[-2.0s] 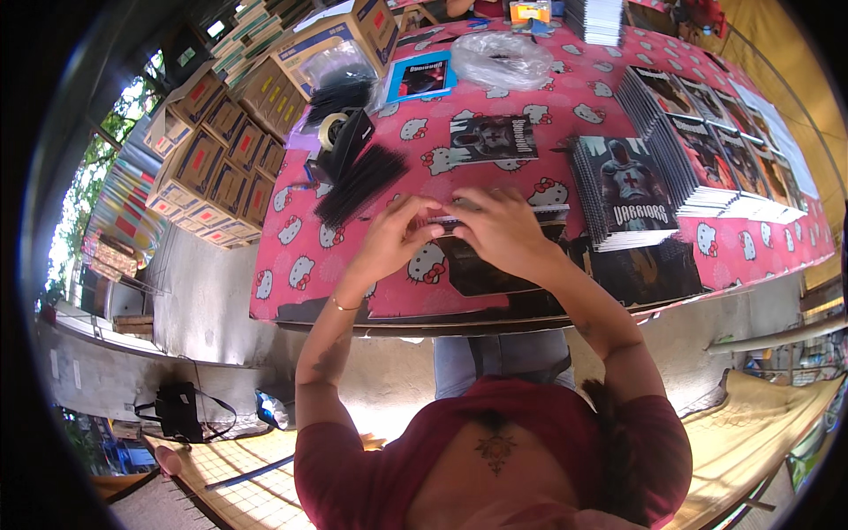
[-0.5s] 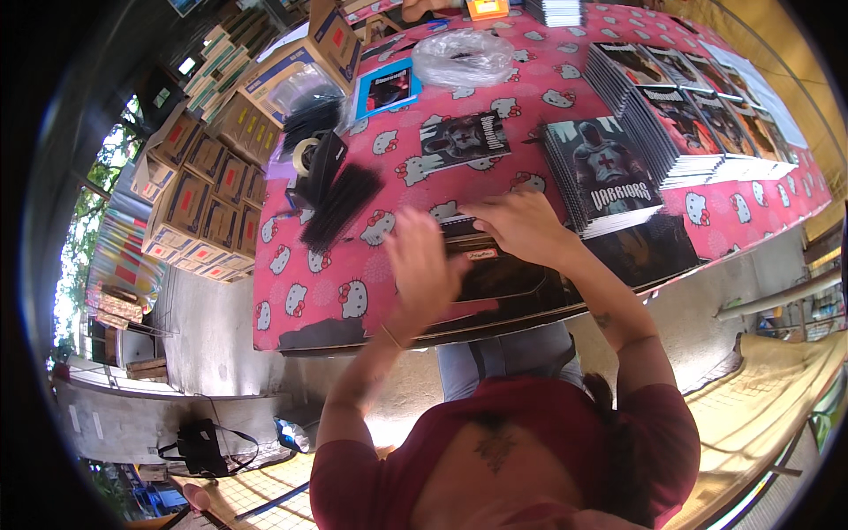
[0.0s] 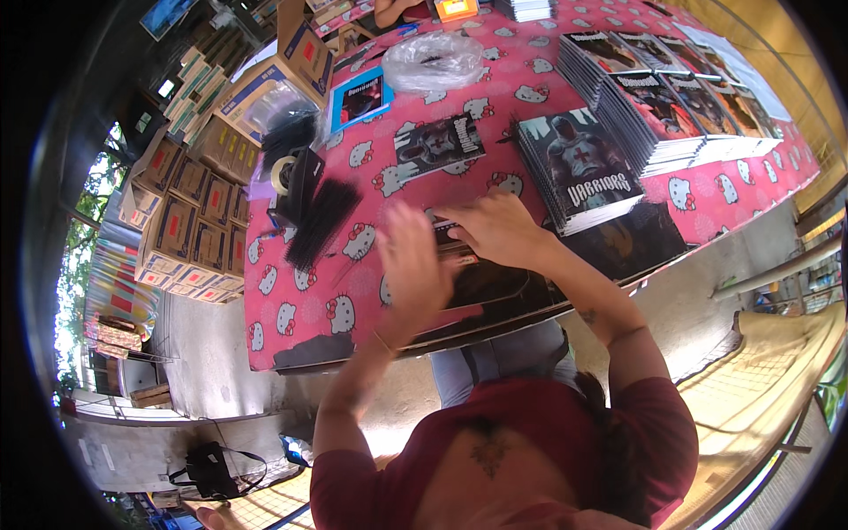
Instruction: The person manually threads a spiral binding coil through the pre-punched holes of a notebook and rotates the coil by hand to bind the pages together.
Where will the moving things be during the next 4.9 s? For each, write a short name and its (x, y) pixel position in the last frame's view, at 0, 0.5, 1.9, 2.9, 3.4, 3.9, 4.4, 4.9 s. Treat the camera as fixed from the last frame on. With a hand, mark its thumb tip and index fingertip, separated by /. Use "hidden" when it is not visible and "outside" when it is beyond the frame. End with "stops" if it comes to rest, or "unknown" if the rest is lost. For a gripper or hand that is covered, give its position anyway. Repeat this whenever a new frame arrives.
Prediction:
dark Warriors notebook: (448, 225) (455, 229) (438, 240) (590, 133) (586, 160) stops
dark Warriors notebook: (439, 144) (439, 144) (439, 144) (439, 144) (439, 144) (446, 160) (451, 169) (427, 197)
black spiral binding coil: (435, 224) (442, 227) (431, 237) (623, 87) hidden hidden hidden hidden
left hand: (462, 262)/(431, 222) (475, 274)/(453, 230) (478, 235)/(471, 211) (569, 83)/(570, 51) (447, 121)/(441, 103) (454, 167)/(426, 133) (454, 166)/(432, 147) (410, 227)/(392, 188)
right hand: (458, 235)/(442, 211) (475, 234)/(473, 220) (494, 230)/(486, 223) (619, 117)/(611, 86) (637, 153)/(648, 123) (500, 252)/(492, 211) (464, 267)/(455, 232) (489, 198)/(479, 181)

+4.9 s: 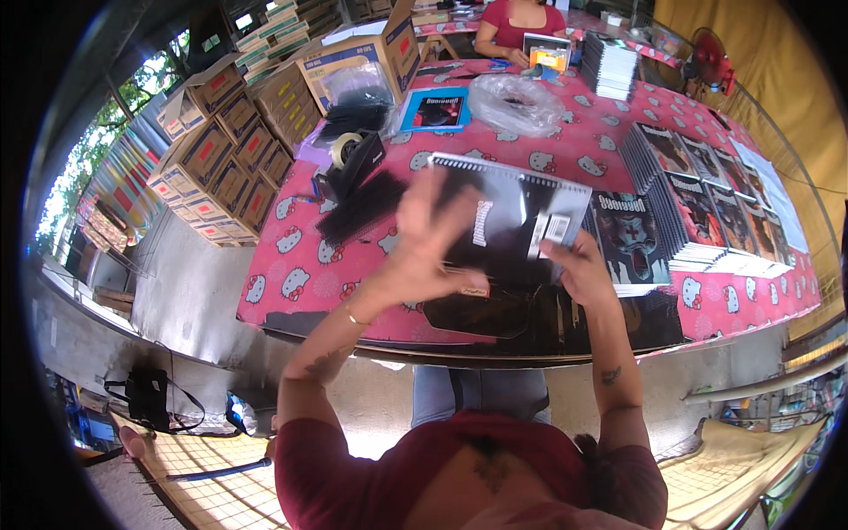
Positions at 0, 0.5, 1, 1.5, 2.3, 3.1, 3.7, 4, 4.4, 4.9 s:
dark Warriors notebook: (507, 221) (510, 240) (475, 266) (496, 262) (500, 259) (497, 259) (501, 254) (498, 259) (504, 255) (499, 259)
black spiral binding coil: hidden hidden hidden (376, 202) (401, 248) (409, 244) (431, 241) (432, 248) (435, 240) (461, 244)
left hand: (466, 243)/(468, 202) (458, 235)/(460, 207) (417, 265)/(413, 246) (404, 209)/(397, 201) (428, 253)/(424, 241) (448, 255)/(441, 233) (458, 276)/(444, 244) (455, 262)/(444, 234) (475, 282)/(447, 236) (485, 276)/(466, 223)
right hand: (542, 242)/(537, 224) (543, 265)/(539, 259) (513, 276)/(534, 243) (519, 264)/(542, 228) (445, 254)/(447, 251) (470, 252)/(472, 252) (474, 260)/(476, 255) (472, 264)/(470, 251) (488, 269)/(482, 245) (497, 262)/(493, 243)

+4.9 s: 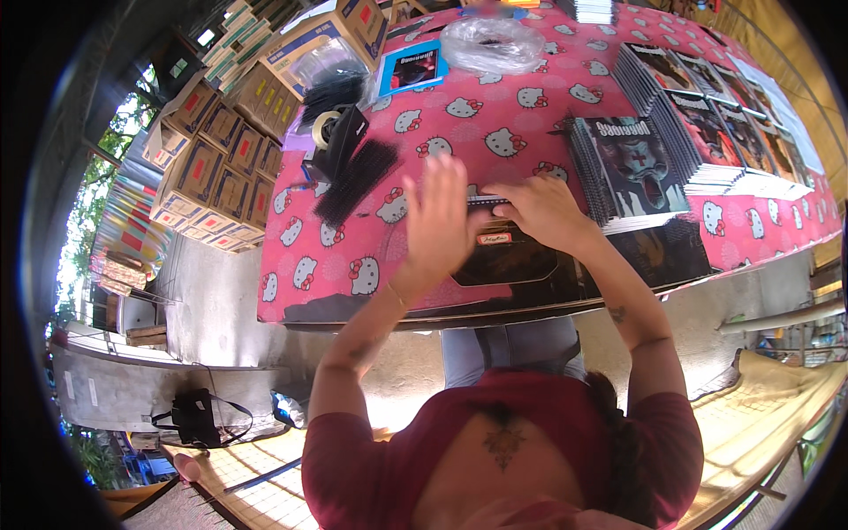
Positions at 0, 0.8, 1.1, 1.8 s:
dark Warriors notebook: (501, 209) (488, 214) (478, 212) (466, 217)
black spiral binding coil: (457, 201) (480, 202) (473, 205) (467, 207)
left hand: (489, 229)/(457, 178) (505, 252)/(490, 199) (516, 247)/(494, 191) (522, 225)/(498, 171)
right hand: (498, 213)/(492, 194) (510, 217)/(513, 207) (509, 216)/(512, 203) (509, 223)/(503, 215)

